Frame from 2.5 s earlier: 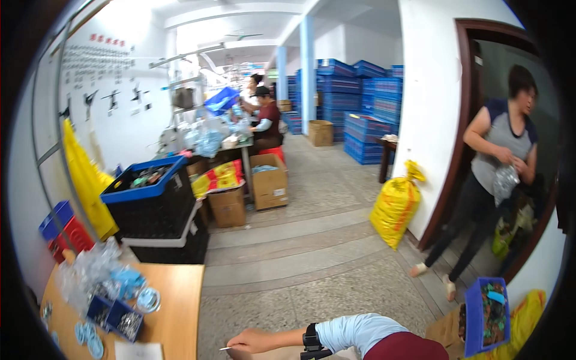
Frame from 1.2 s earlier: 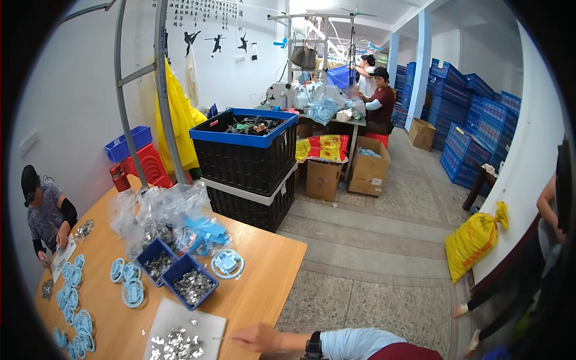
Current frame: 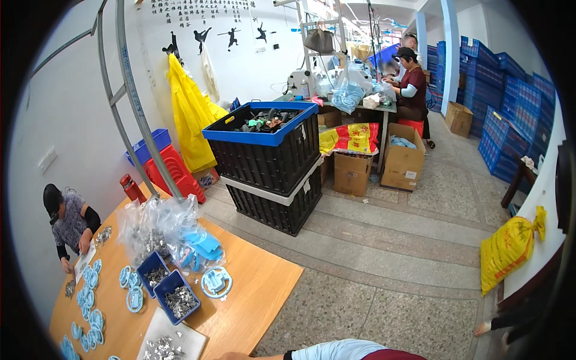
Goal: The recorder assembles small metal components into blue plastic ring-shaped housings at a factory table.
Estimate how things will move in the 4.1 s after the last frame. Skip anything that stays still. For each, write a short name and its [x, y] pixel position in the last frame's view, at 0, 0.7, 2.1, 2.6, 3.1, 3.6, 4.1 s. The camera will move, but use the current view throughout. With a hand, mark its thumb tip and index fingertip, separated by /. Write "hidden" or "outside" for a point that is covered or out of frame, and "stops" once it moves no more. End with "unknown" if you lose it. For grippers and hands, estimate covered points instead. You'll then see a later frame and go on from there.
right hand: outside outside [358, 359]/[359, 359] [360, 358]/[360, 358] [362, 359]/[363, 359] [333, 356]/[332, 342] outside

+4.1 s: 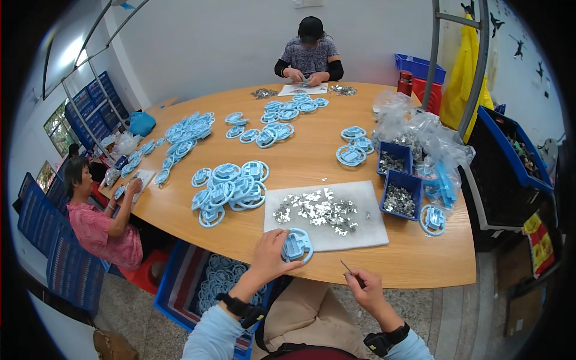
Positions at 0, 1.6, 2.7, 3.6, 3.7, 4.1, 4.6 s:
light blue plastic ring housing: [295, 247] [345, 255] [342, 266] [299, 247] [305, 250] stops
thin metal pick tool: [349, 272] hidden [360, 235] [370, 214] [369, 217] [361, 223] [321, 222]
left hand: [300, 260]/[289, 237] [339, 269]/[337, 244] [341, 265]/[342, 253] [300, 257]/[305, 254] [309, 279]/[316, 278] [303, 266]/[313, 240] [310, 267]/[306, 237]
right hand: [348, 276]/[348, 276] [343, 274]/[341, 255] [349, 256]/[352, 245] [371, 223]/[371, 220] [370, 223]/[370, 222] [362, 225]/[364, 223] [323, 226]/[323, 222]

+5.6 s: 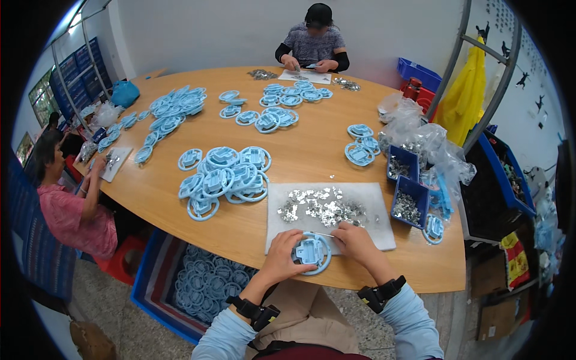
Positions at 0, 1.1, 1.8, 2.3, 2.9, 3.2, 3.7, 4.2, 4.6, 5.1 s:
light blue plastic ring housing: [311, 253] [315, 252] [317, 249] [319, 250] [316, 247] [325, 264] [318, 269] [315, 251] stops
thin metal pick tool: [326, 236] [312, 233] hidden hidden hidden hidden [338, 254] [367, 220] [370, 220] [330, 259]
left hand: [313, 266]/[305, 238] [321, 263]/[310, 234] [321, 260]/[311, 234] [320, 261]/[312, 234] [319, 261]/[312, 235] [326, 266]/[320, 248] [321, 260]/[321, 261] [314, 237]/[307, 227] [309, 247]/[305, 241] [325, 261]/[325, 259]
right hand: [335, 239]/[334, 236] [317, 240]/[317, 235] [327, 264]/[322, 247] [326, 262]/[320, 245] [341, 251]/[345, 237] [339, 260]/[335, 254] [334, 266]/[330, 256] [365, 223]/[368, 220] [370, 228]/[371, 225] [332, 263]/[332, 254]

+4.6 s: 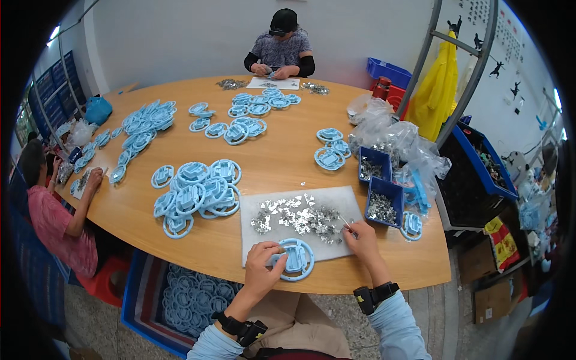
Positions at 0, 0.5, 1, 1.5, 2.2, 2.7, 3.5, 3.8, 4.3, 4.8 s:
light blue plastic ring housing: [293, 259] [292, 257] [294, 261] [294, 258] [291, 263] [232, 302] hidden hidden hidden hidden
light blue plastic ring housing: hidden hidden hidden hidden hidden hidden [180, 193] [181, 195] [265, 256] [261, 250]
thin metal pick tool: [346, 224] [308, 268] [294, 241] [289, 243] [255, 265] [229, 281] [282, 201] [286, 194] [317, 180] [279, 213]
left hand: [285, 257]/[281, 251] [303, 269]/[303, 268] [301, 269]/[287, 241] [302, 269]/[289, 243] [300, 279]/[284, 249] [229, 293]/[234, 288] [200, 220]/[182, 193] [179, 212]/[178, 196] [249, 254]/[266, 244] [273, 255]/[253, 238]
right hand: [347, 232]/[347, 228] [310, 271]/[309, 262] [300, 252]/[299, 245] [299, 251]/[298, 248] [294, 256]/[295, 241] [236, 296]/[230, 279] [276, 216]/[272, 213] [278, 212]/[272, 208] [306, 186]/[302, 184] [285, 217]/[284, 214]

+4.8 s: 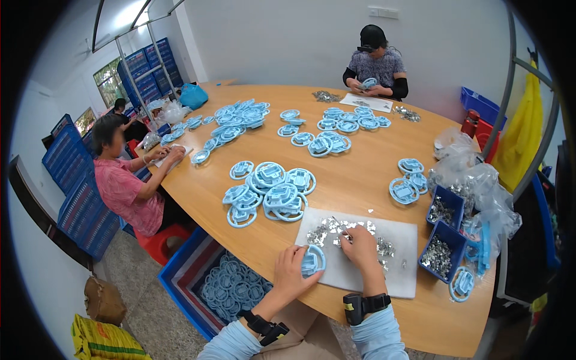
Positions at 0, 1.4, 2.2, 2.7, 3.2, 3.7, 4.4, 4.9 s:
light blue plastic ring housing: [309, 262] [327, 274] [313, 270] hidden hidden hidden [317, 273] [328, 271]
thin metal pick tool: [341, 233] [336, 248] hidden hidden hidden hidden hidden hidden
left hand: [319, 270]/[306, 249] [328, 287]/[326, 249] [313, 278]/[314, 252] [317, 275]/[317, 251] [317, 276]/[316, 253] [315, 275]/[314, 254] [319, 284]/[314, 257] [337, 279]/[328, 254]
right hand: [345, 239]/[345, 236] [335, 265]/[336, 261] [314, 262]/[316, 257] [315, 255]/[319, 252] [314, 256]/[319, 254] [315, 257]/[317, 255] [319, 261]/[320, 257] [335, 262]/[337, 251]

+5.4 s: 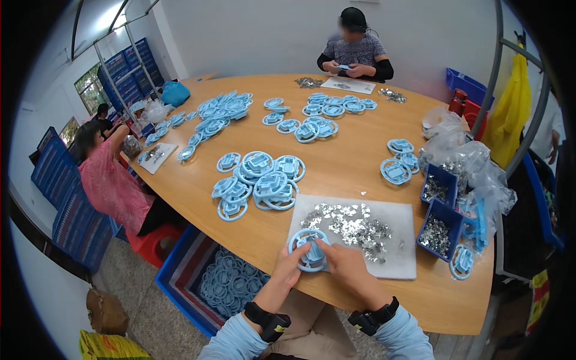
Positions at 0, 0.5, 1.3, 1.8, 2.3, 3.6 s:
light blue plastic ring housing: [310, 249] [310, 251] [309, 251] [304, 253] [311, 258] [324, 262]
thin metal pick tool: hidden hidden hidden hidden [350, 229] [342, 242]
left hand: [309, 245]/[308, 237] [309, 246]/[307, 238] [308, 245]/[308, 238] [300, 250]/[304, 241] [307, 261]/[312, 255] [320, 277]/[324, 246]
right hand: [328, 256]/[318, 241] [325, 260]/[315, 245] [323, 260]/[313, 246] [339, 249]/[338, 232] [343, 234]/[340, 229] [353, 249]/[352, 245]

